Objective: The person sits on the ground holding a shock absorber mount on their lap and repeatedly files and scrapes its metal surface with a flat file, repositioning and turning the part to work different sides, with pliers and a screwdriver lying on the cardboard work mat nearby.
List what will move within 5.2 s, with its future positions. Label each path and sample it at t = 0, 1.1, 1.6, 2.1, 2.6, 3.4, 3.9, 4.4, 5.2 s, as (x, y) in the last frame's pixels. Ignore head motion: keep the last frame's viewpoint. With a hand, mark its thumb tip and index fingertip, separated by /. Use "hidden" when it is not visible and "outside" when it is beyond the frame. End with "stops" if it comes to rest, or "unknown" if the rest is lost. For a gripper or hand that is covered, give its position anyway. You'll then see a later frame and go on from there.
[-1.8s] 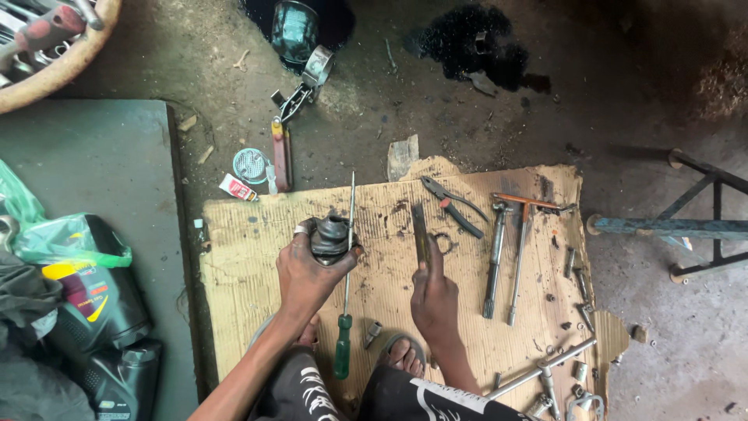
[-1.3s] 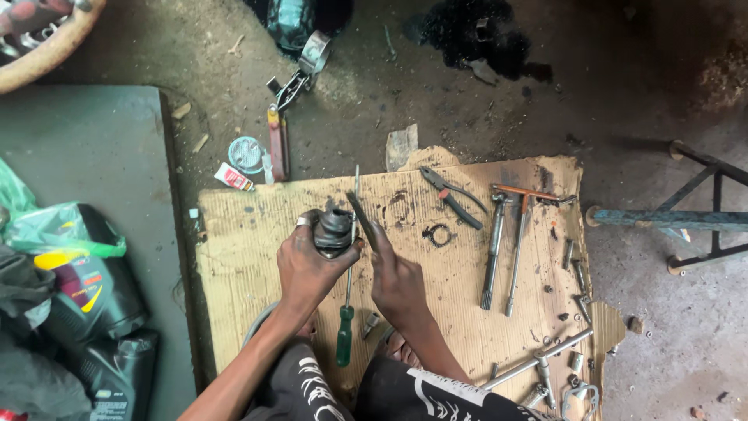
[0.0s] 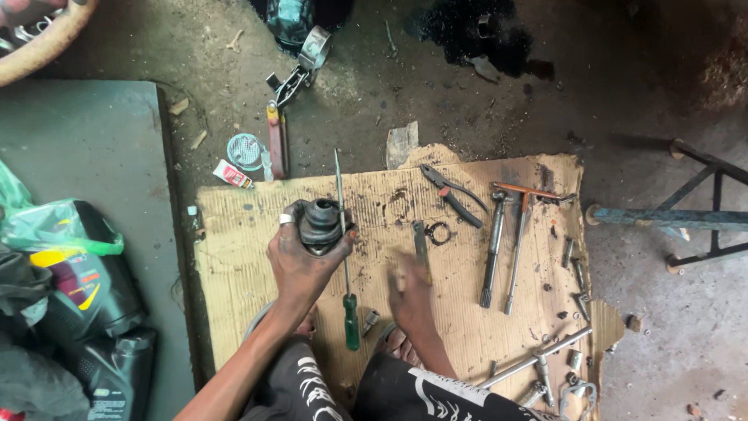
black ribbed rubber mount with metal flange: (320, 225) (322, 233) (310, 226) (305, 224) (317, 231) (295, 234) (299, 239) (296, 243) (285, 233)
pliers with black and red handles: (451, 193) (451, 193) (448, 189) (358, 244) (362, 247) (349, 281) (358, 286) (340, 291) (328, 275)
long green-handled screwdriver: (346, 257) (373, 242) (343, 258) stops
left hand: (350, 235)/(315, 210) (337, 268)/(315, 209) (328, 257)/(288, 203) (310, 255)/(303, 206) (301, 242)/(317, 217) (311, 243)/(285, 206) (321, 243)/(296, 208) (317, 245)/(288, 219) (287, 225)/(270, 219)
right hand: (388, 270)/(394, 251) (400, 260)/(415, 251) (449, 207)/(460, 193) (381, 275)/(362, 251) (377, 274)/(363, 240) (344, 307)/(339, 286) (356, 307)/(345, 288) (328, 301)/(329, 290) (321, 297)/(325, 298)

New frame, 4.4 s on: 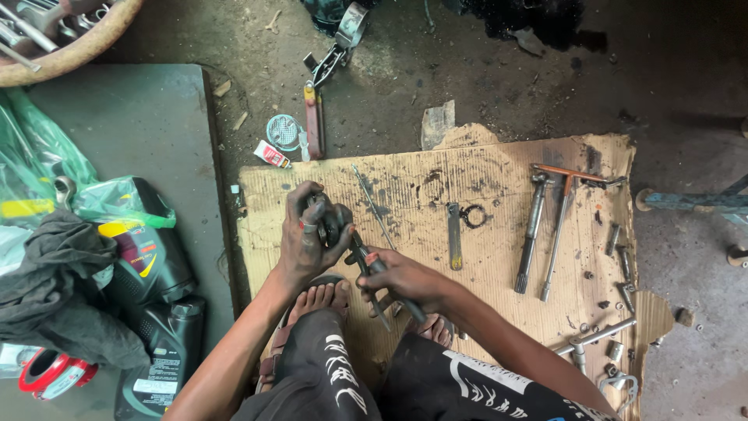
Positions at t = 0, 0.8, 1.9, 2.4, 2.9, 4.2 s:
black ribbed rubber mount with metal flange: (331, 222) (320, 213) (333, 204) (335, 205) (332, 198) (360, 186)
pliers with black and red handles: (373, 270) (361, 255) (384, 236) (372, 251) (362, 254) (427, 257)
left hand: (351, 225)/(324, 198) (322, 205)/(306, 199) (300, 210)/(317, 171) (339, 214)/(334, 201) (343, 180)/(331, 182) (359, 173)/(346, 184)
right hand: (361, 280)/(362, 270) (354, 276)/(357, 277) (400, 257)/(390, 221) (365, 268)/(373, 261) (353, 274)/(357, 272) (457, 256)/(476, 249)

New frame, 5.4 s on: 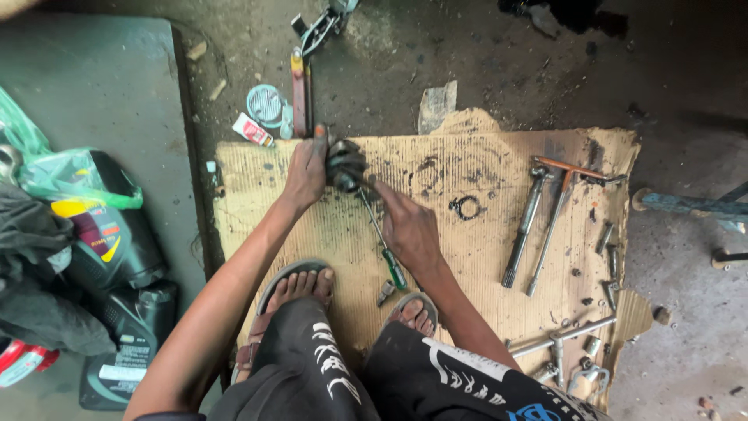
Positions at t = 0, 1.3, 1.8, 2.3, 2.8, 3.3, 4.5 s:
black ribbed rubber mount with metal flange: (342, 165) (351, 195) (349, 191) (354, 208) (347, 197) (352, 199) (352, 212)
flat metal file with yellow patch: (373, 191) (362, 177) (364, 174) (381, 202) (377, 206) (408, 197) (380, 202)
left hand: (327, 115)/(330, 148) (376, 212)/(360, 158) (371, 207)/(364, 166) (374, 206)/(365, 185) (365, 198)/(357, 186) (368, 208)/(354, 182) (366, 215)/(359, 195)
right hand: (392, 208)/(380, 181) (371, 215)/(380, 182) (369, 225)/(382, 189) (376, 233)/(396, 202) (376, 235)/(390, 208) (419, 221)/(408, 205) (390, 231)/(391, 207)

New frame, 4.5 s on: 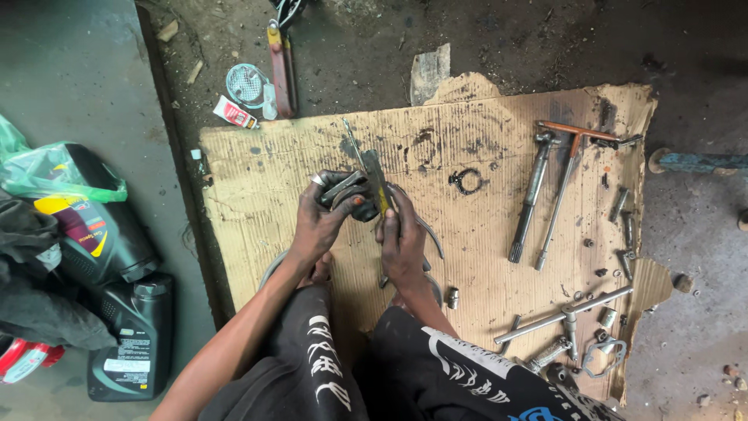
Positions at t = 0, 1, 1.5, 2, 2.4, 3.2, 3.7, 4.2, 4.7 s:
black ribbed rubber mount with metal flange: (348, 194) (354, 207) (355, 210) (357, 209) (351, 204) (345, 197) (354, 201) (354, 204) (357, 206)
flat metal file with yellow patch: (376, 181) (380, 205) (384, 208) (382, 207) (379, 185) (372, 198) (382, 213) (385, 209) (384, 204)
left hand: (363, 196)/(355, 175) (367, 205)/(359, 191) (369, 210)/(360, 191) (368, 206)/(363, 189) (368, 205)/(359, 186) (362, 188)/(350, 176) (367, 193)/(355, 179) (370, 203)/(361, 187) (376, 205)/(357, 184)
right hand: (389, 211)/(390, 186) (386, 226)/(391, 202) (389, 218)/(385, 199) (380, 222)/(388, 197) (385, 211)/(395, 184) (376, 228)/(385, 199) (385, 240)/(393, 207) (394, 220)/(395, 199) (384, 214)/(380, 199)

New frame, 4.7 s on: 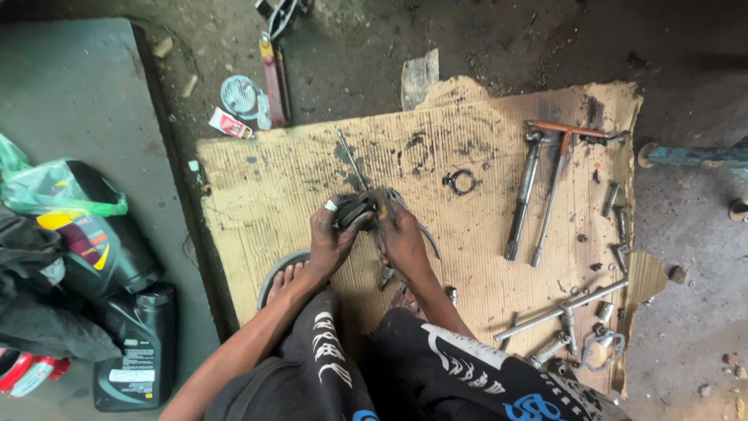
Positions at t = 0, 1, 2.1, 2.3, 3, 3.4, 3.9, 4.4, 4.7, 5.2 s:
black ribbed rubber mount with metal flange: (354, 210) (344, 196) (345, 192) (341, 196) (340, 211) (335, 213) (333, 213) (337, 215) stops
flat metal file with yellow patch: (381, 207) (385, 215) (352, 166) (346, 168) (357, 193) (352, 194) (347, 193) (347, 192) (353, 204) (345, 195)
left hand: (372, 209)/(353, 189) (360, 195)/(353, 173) (342, 196)/(340, 173) (342, 201)/(337, 178) (341, 208)/(339, 198) (341, 207)/(330, 187) (342, 208)/(331, 187) (344, 208)/(334, 184) (342, 204)/(328, 181) (339, 212)/(330, 186)
right hand: (381, 217)/(377, 202) (388, 240)/(391, 220) (366, 180)/(360, 156) (358, 182)/(354, 158) (359, 213)/(366, 185) (358, 213)/(362, 183) (356, 219)/(357, 179) (358, 222)/(359, 184) (364, 232)/(364, 197) (354, 225)/(356, 186)

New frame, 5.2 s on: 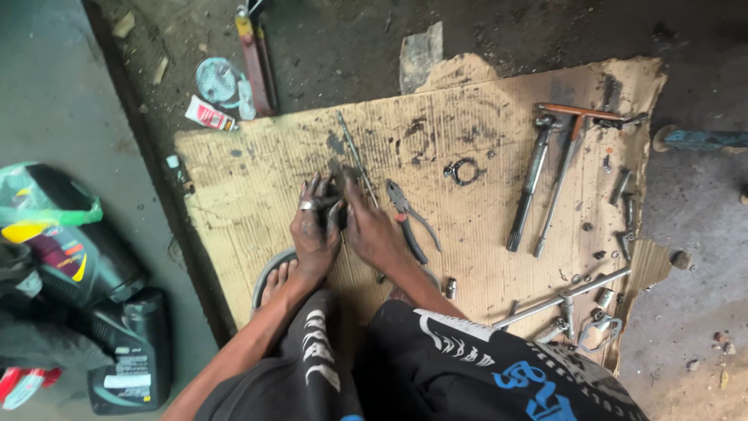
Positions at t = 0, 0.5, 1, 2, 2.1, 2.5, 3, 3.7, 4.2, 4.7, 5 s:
black ribbed rubber mount with metal flange: (331, 209) (332, 202) (324, 209) (335, 211) (339, 210) (338, 207) (334, 207) (341, 215) (344, 217) (337, 205) (336, 202)
flat metal file with yellow patch: (340, 181) (342, 185) (369, 187) (345, 196) (344, 194) (343, 186) (349, 189) (349, 196) (351, 190) (353, 182) (355, 178)
left hand: (334, 201)/(324, 175) (336, 195)/(321, 172) (338, 222)/(318, 172) (332, 231)/(326, 192) (338, 224)/(329, 189) (330, 210)/(327, 185) (346, 228)/(322, 175) (346, 220)/(335, 189) (346, 222)/(336, 195) (335, 214)/(327, 184) (334, 210)/(321, 173)
right hand: (350, 212)/(351, 171) (354, 221)/(350, 181) (376, 214)/(377, 190) (337, 234)/(350, 191) (339, 228)/(354, 189) (346, 220)/(358, 189) (355, 222)/(363, 190) (347, 219)/(360, 195) (347, 220)/(361, 196) (350, 213)/(354, 187) (353, 207)/(354, 181)

